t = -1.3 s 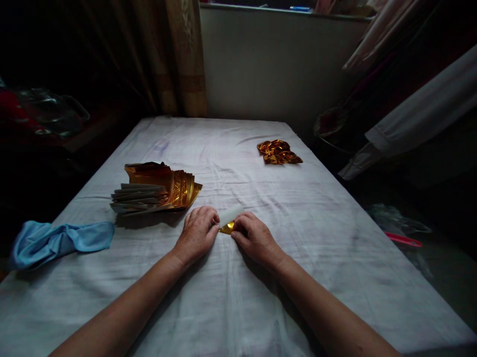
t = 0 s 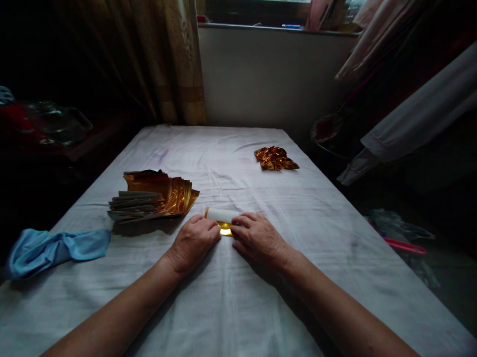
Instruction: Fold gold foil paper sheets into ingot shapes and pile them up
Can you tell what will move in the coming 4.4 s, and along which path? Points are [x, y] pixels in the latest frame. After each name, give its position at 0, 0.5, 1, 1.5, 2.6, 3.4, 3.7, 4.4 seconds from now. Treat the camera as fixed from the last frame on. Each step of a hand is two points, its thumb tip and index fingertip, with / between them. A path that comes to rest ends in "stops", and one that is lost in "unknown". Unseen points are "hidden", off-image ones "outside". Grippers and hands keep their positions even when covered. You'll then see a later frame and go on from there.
left hand: [219, 232]/[217, 236] [215, 229]/[216, 233] [219, 242]/[222, 234] [220, 247]/[227, 234] [222, 248]/[230, 234] [222, 248]/[229, 235] [222, 248]/[228, 236] [220, 248]/[226, 239]
right hand: [234, 242]/[228, 233] [232, 231]/[227, 231] [234, 236]/[230, 237] [235, 234]/[234, 237] [233, 229]/[237, 233] [232, 228]/[237, 232] [234, 227]/[235, 230] [231, 231]/[235, 230]

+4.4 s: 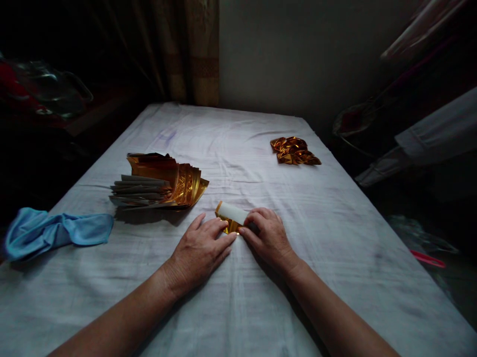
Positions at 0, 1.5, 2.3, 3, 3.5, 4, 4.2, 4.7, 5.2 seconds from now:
left hand: [230, 246]/[237, 236] [216, 224]/[221, 211] [221, 234]/[223, 226] [220, 224]/[220, 221] [223, 229]/[230, 223] [218, 255]/[223, 228] [214, 253]/[220, 230] [214, 248]/[220, 229] [222, 233]/[217, 231]
right hand: [242, 228]/[246, 227] [239, 237]/[239, 229] [238, 232]/[239, 229] [245, 221]/[244, 222] [242, 221]/[240, 219] [238, 246]/[234, 220] [244, 244]/[240, 219] [231, 241]/[228, 217] [250, 235]/[248, 216]

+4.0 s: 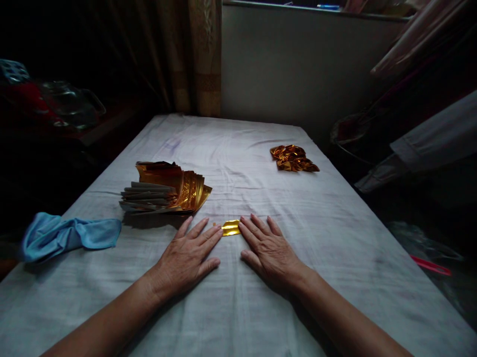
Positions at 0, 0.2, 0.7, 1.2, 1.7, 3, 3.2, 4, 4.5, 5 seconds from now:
left hand: [221, 258]/[226, 232] [217, 257]/[223, 234] [217, 251]/[223, 233] [225, 237]/[220, 235] [224, 231]/[223, 222] [226, 254]/[236, 245] [225, 250]/[233, 244] [224, 253]/[229, 249] [223, 257]/[231, 251] [223, 257]/[232, 249]
right hand: [240, 250]/[236, 224] [246, 249]/[242, 224] [233, 245]/[231, 221] [252, 240]/[250, 221] [245, 231]/[245, 216] [245, 239]/[235, 232] [241, 241]/[234, 239] [239, 237]/[239, 241] stops

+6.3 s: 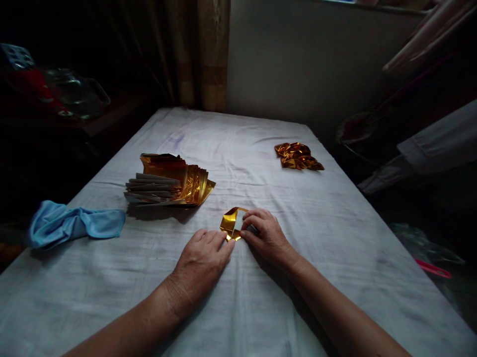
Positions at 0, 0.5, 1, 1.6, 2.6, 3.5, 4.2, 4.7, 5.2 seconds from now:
gold foil paper sheet: [234, 223] [240, 228] [240, 235] [238, 234] [235, 233] [240, 235] stops
left hand: [226, 250]/[232, 245] [223, 248]/[224, 248] [228, 246]/[227, 243] [233, 247]/[228, 243] [236, 246]/[229, 242] [231, 250]/[233, 240] [236, 257]/[243, 247] [234, 257]/[244, 247] [232, 259]/[244, 252]
right hand: [241, 231]/[242, 231] [265, 227]/[252, 218] [265, 238]/[250, 232] [248, 241]/[246, 238] [243, 235]/[243, 232] [250, 244]/[244, 240] [251, 257]/[243, 242] [258, 254]/[252, 238] [258, 252]/[252, 238]

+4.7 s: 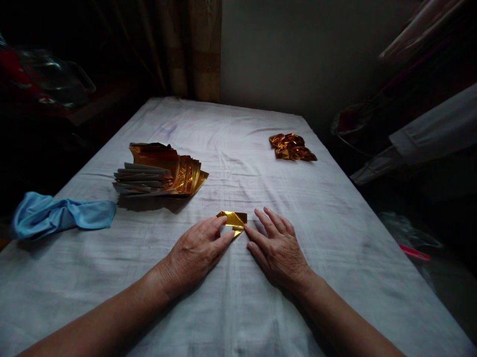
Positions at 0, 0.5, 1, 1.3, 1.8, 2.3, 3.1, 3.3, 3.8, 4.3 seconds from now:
gold foil paper sheet: [233, 223] [233, 223] [232, 225] [232, 225] [232, 225] [230, 230] [227, 231] stops
left hand: [225, 245]/[236, 235] [224, 246]/[236, 239] [225, 246]/[234, 241] [224, 248]/[234, 242] [226, 247]/[232, 243] [218, 245]/[220, 216] [217, 232]/[220, 226] [218, 233]/[218, 234] [218, 239]/[220, 234] unknown
right hand: [250, 241]/[244, 226] [250, 240]/[245, 226] [243, 249]/[235, 235] [250, 243]/[245, 231] [244, 247]/[237, 235] [254, 235]/[251, 219] [239, 234]/[236, 232] [237, 234]/[237, 235] [237, 241]/[232, 234] [236, 239]/[231, 233]

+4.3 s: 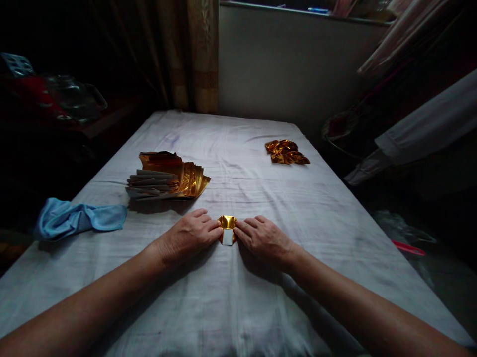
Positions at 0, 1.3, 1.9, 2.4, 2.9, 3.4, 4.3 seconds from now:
right hand: [239, 236]/[234, 232] [239, 235]/[235, 235] [243, 227]/[240, 229] [237, 228]/[236, 232] [235, 226]/[241, 233] [238, 220]/[238, 223] [228, 238]/[227, 217]

